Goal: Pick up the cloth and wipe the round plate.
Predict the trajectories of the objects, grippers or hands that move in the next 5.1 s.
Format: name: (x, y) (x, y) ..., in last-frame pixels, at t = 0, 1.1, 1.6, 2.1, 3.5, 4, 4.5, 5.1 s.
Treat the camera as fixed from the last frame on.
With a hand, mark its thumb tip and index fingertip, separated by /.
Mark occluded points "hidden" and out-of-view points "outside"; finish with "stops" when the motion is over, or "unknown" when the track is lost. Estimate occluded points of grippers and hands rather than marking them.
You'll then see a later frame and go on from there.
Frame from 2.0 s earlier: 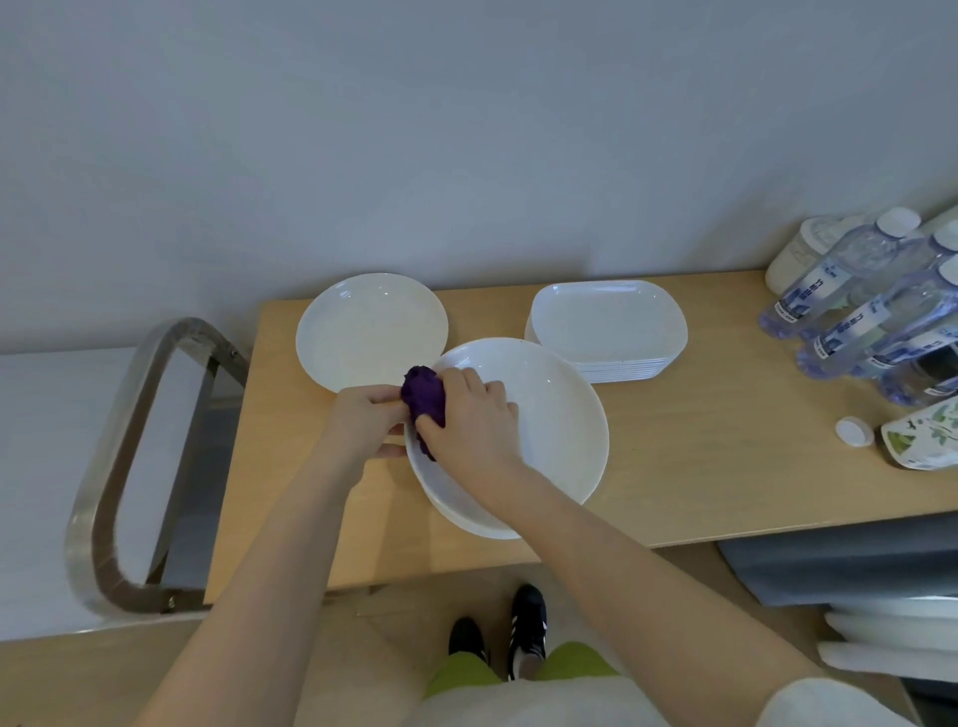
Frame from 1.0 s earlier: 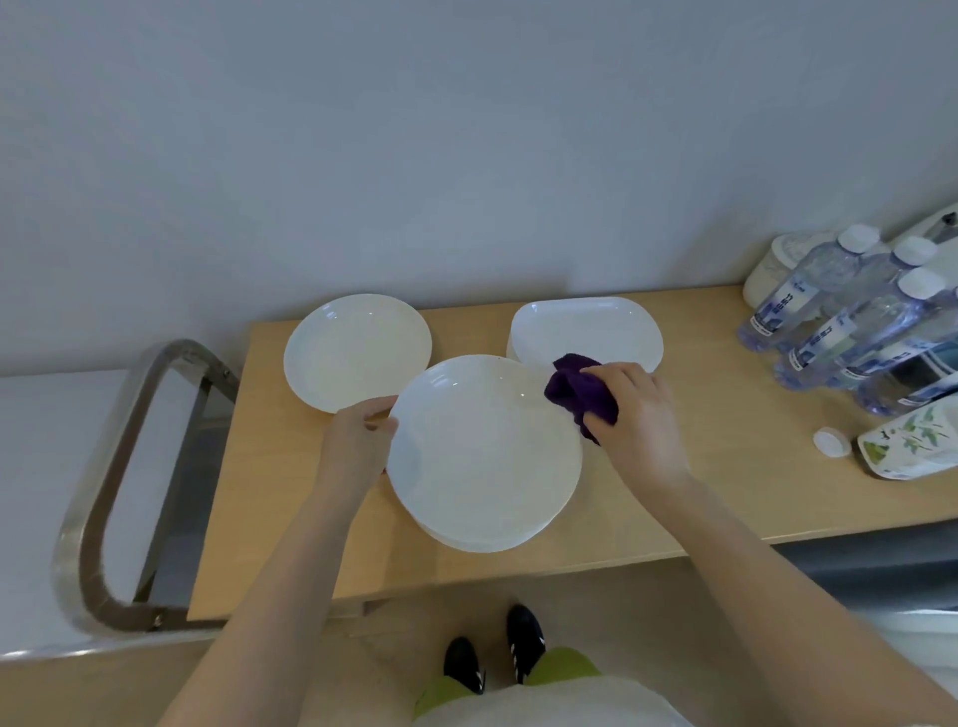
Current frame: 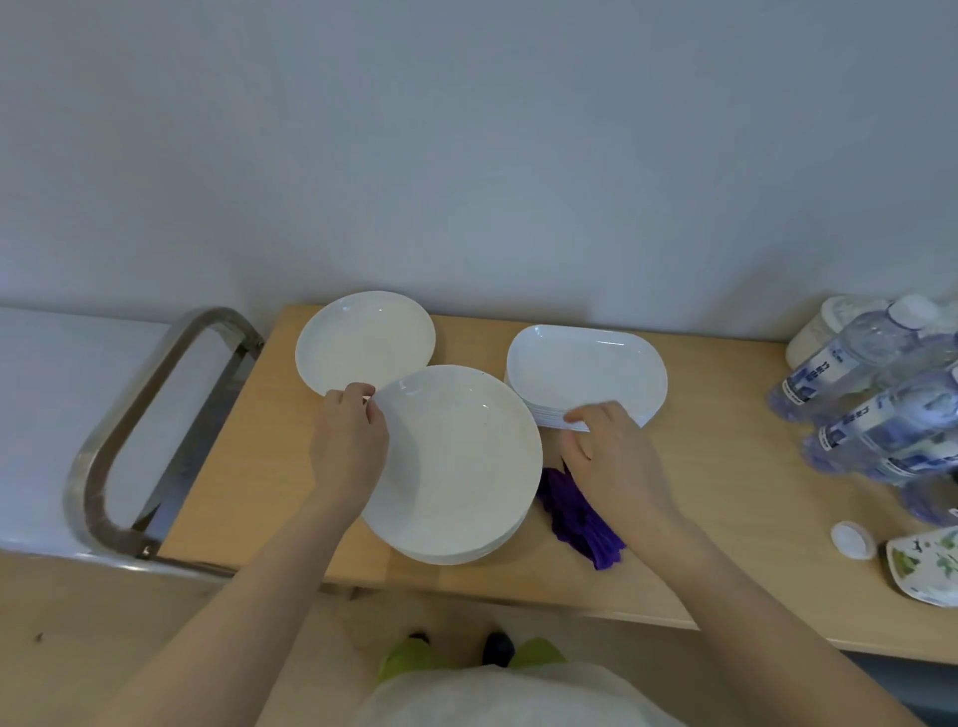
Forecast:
purple cloth: (578, 520) hidden hidden hidden hidden hidden (568, 479) (429, 405)
round white plate: (365, 345) (368, 350) (373, 354) (369, 308) (447, 454) (446, 457) (444, 460) (432, 459)
left hand: (363, 400)/(366, 386) (302, 347)/(305, 344) (305, 349)/(315, 344) (295, 299)/(308, 294) unknown
right hand: (569, 429)/(564, 424) (431, 346)/(437, 345) (435, 346)/(435, 342) (448, 299)/(450, 285) (545, 458)/(551, 435) (564, 439)/(568, 458) (571, 499)/(585, 479) (434, 397)/(439, 387)

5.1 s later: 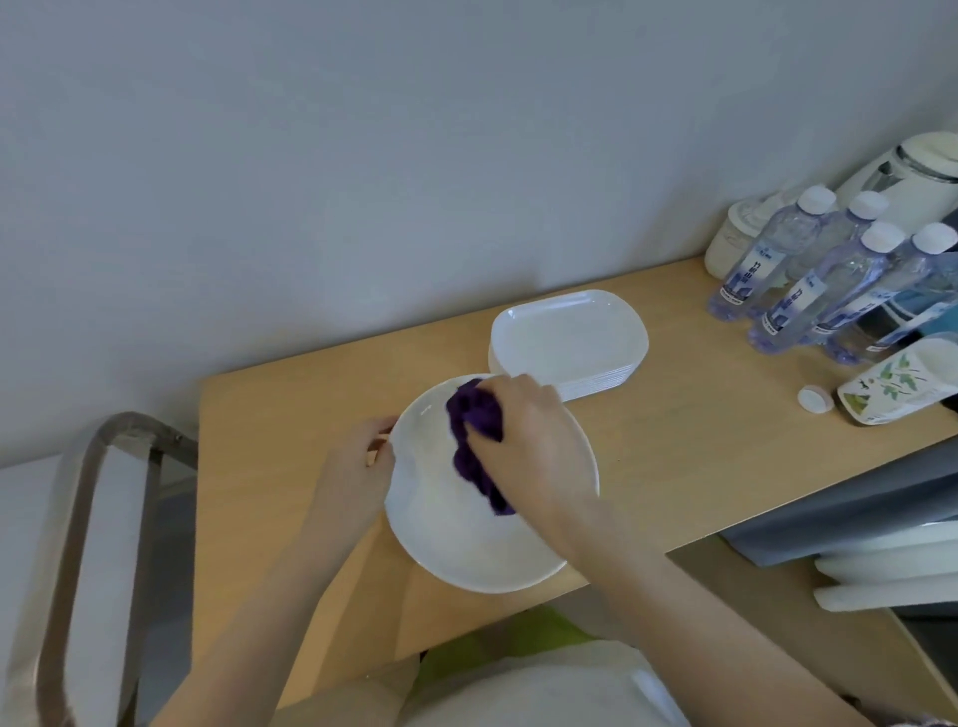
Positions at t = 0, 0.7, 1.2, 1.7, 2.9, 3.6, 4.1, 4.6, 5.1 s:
purple cloth: (476, 435) (490, 416) (418, 427) (483, 392) (440, 402) (523, 436) (406, 418) (521, 481) (401, 426)
right hand: (477, 424)/(472, 411) (485, 437)/(493, 386) (423, 449)/(418, 396) (489, 415)/(497, 368) (449, 432)/(449, 387) (560, 479)/(555, 450) (401, 443)/(418, 407) (521, 517)/(533, 479) (404, 469)/(416, 432)

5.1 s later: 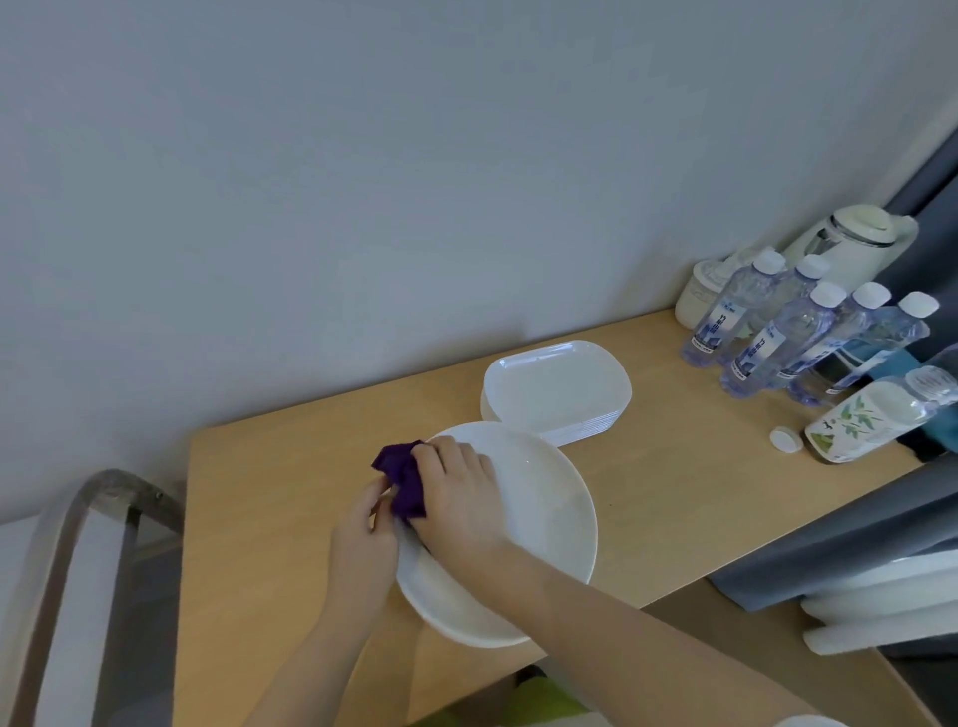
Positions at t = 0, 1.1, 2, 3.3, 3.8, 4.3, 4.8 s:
purple cloth: (401, 477) (411, 486) (613, 457) (622, 503) stops
round white plate: (494, 532) (494, 532) (491, 532) (490, 532) (485, 534) (376, 504) (305, 459)
stack of round white plates: (494, 543) (494, 543) (494, 543) (495, 540) (489, 541) (378, 512) (307, 468)
left hand: (388, 504)/(414, 480) (387, 502)/(412, 476) (390, 499)/(409, 470) (435, 536)/(420, 526) (426, 575)/(417, 534) (308, 548)/(305, 511) (232, 494)/(246, 468)
right hand: (405, 520)/(417, 482) (405, 499)/(412, 475) (617, 467)/(611, 466) (545, 496)/(550, 463) (539, 503)/(538, 462) (435, 470)/(426, 435) (366, 429)/(356, 395)

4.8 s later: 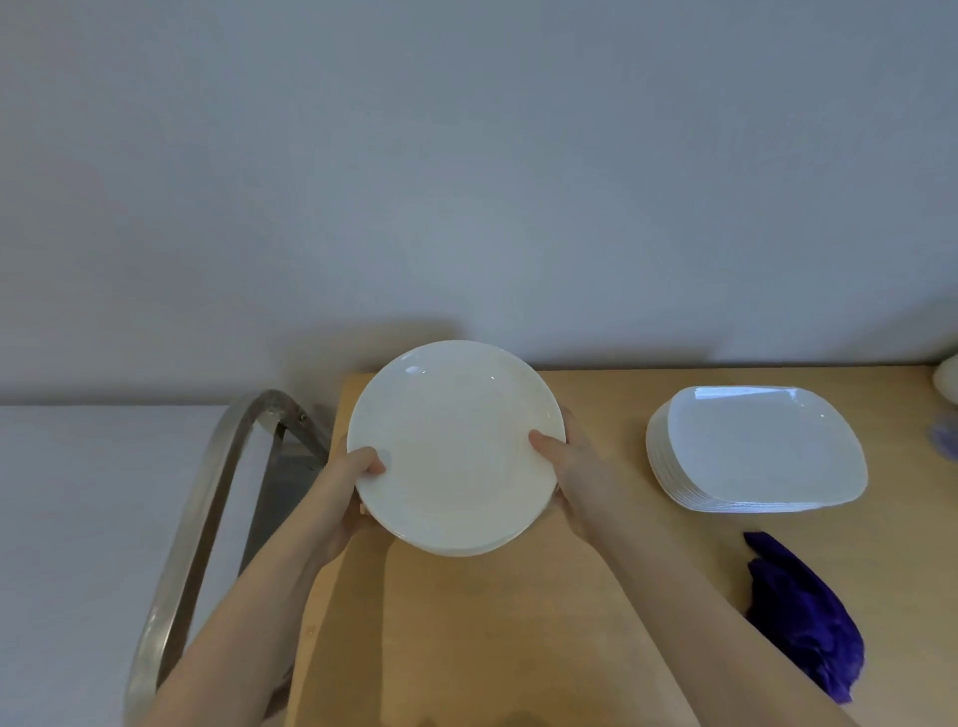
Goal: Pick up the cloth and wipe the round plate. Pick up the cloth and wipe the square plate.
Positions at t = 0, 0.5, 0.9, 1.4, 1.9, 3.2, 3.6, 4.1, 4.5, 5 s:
purple cloth: (804, 616) (804, 616) (771, 581) (700, 605) (544, 622) (563, 627) (836, 594) (883, 629) stops
white square plate: (766, 445) (766, 445) (766, 445) (766, 445) (766, 445) (766, 445) (766, 445) (755, 448) (739, 442) (755, 431)
left hand: (387, 471)/(396, 437) (374, 450)/(361, 409) (541, 550)/(593, 536) (553, 657)/(595, 634) (507, 694)/(515, 648) (454, 624)/(460, 582) (552, 632)/(569, 585) (699, 435)/(654, 412) (672, 432)/(663, 424) (673, 417)/(662, 406)
right hand: (530, 437)/(525, 394) (574, 428)/(567, 418) (765, 609)/(802, 571) (742, 591)/(716, 568) (539, 657)/(537, 584) (566, 689)/(571, 635) (824, 631)/(851, 602) (867, 439)/(875, 424) (840, 429)/(844, 423) (865, 420)/(863, 418)

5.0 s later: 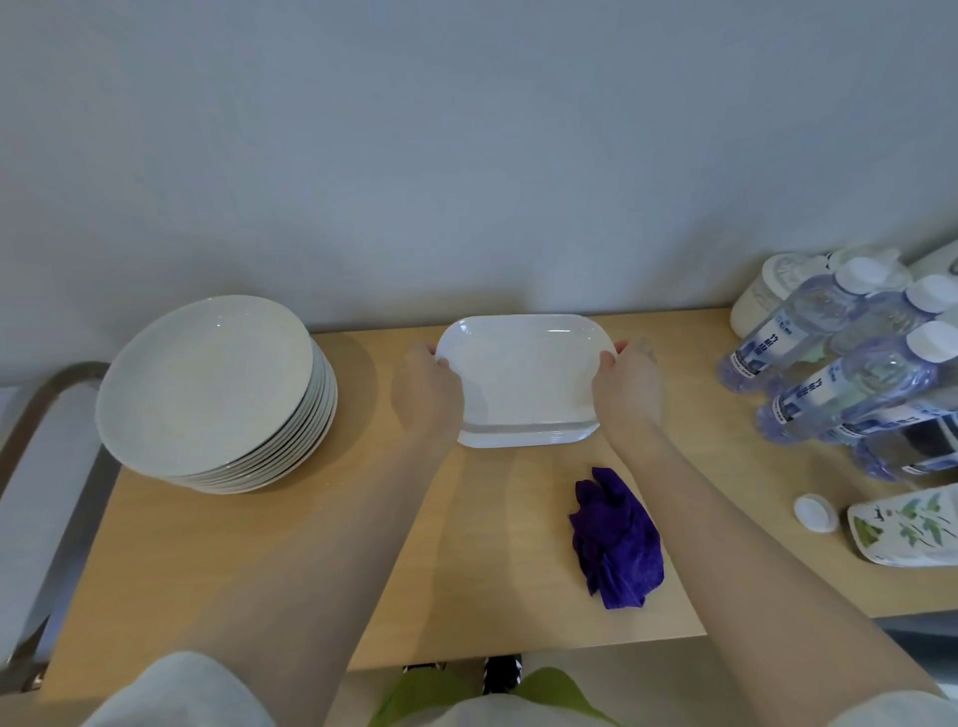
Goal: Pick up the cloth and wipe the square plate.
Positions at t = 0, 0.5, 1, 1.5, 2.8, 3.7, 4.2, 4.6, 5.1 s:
purple cloth: (617, 537) (617, 537) (617, 537) (594, 502) (403, 481) (353, 494) (449, 508) (373, 486) (408, 521)
white square plate: (525, 370) (425, 500) (406, 542) (406, 543) (399, 536) (399, 525) (402, 534) (411, 524) (404, 537)
left hand: (432, 358)/(432, 351) (314, 503)/(319, 473) (308, 567)/(315, 522) (302, 567)/(322, 534) (297, 574)/(326, 556) (309, 557)/(322, 539) (322, 550)/(329, 520) (321, 544)/(332, 529) (299, 556)/(332, 531)
right hand: (614, 352)/(622, 351) (520, 482)/(525, 465) (494, 545)/(496, 514) (576, 528)/(606, 494) (402, 518)/(422, 476) (353, 521)/(369, 478) (446, 544)/(459, 494) (375, 514)/(388, 471) (415, 553)/(421, 507)

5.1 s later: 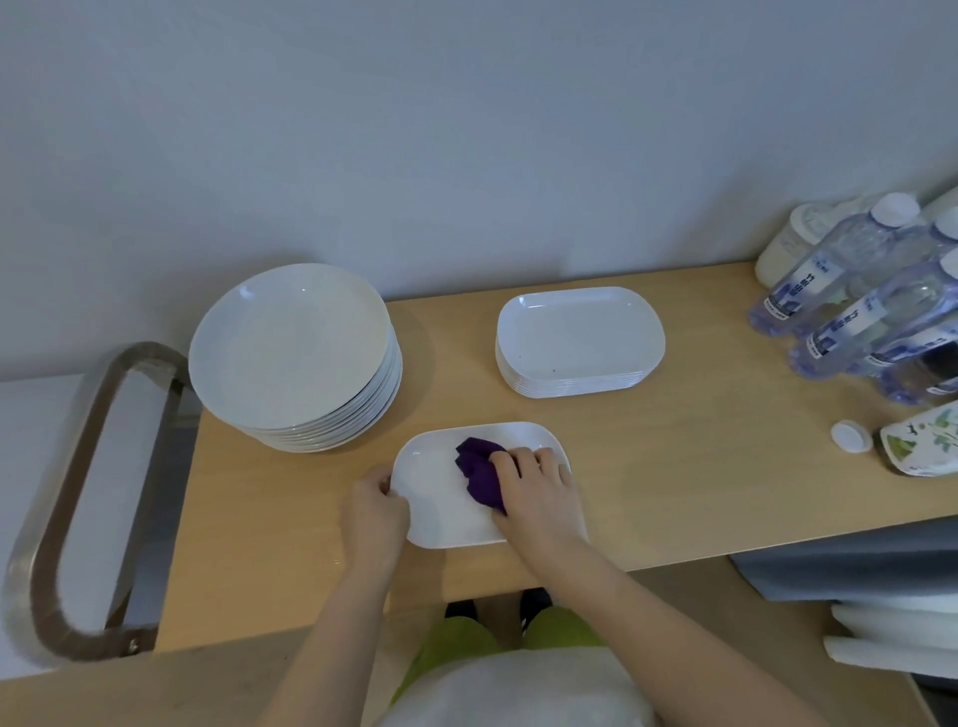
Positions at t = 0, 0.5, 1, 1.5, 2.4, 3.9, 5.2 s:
purple cloth: (481, 471) (606, 435) (643, 473) (643, 473) (643, 473) (685, 482) (492, 468)
white square plate: (581, 333) (581, 333) (581, 333) (577, 339) (584, 326) (482, 483) (472, 484)
left hand: (389, 504)/(415, 481) (382, 488)/(380, 467) (498, 344)/(481, 334) (502, 332)/(495, 332) (501, 319)/(499, 323) (394, 495)/(396, 478) (396, 507)/(408, 467)
right hand: (494, 496)/(494, 455) (607, 447)/(627, 419) (638, 381)/(649, 367) (649, 326)/(659, 324) (667, 312)/(671, 316) (604, 450)/(607, 425) (497, 491)/(506, 448)

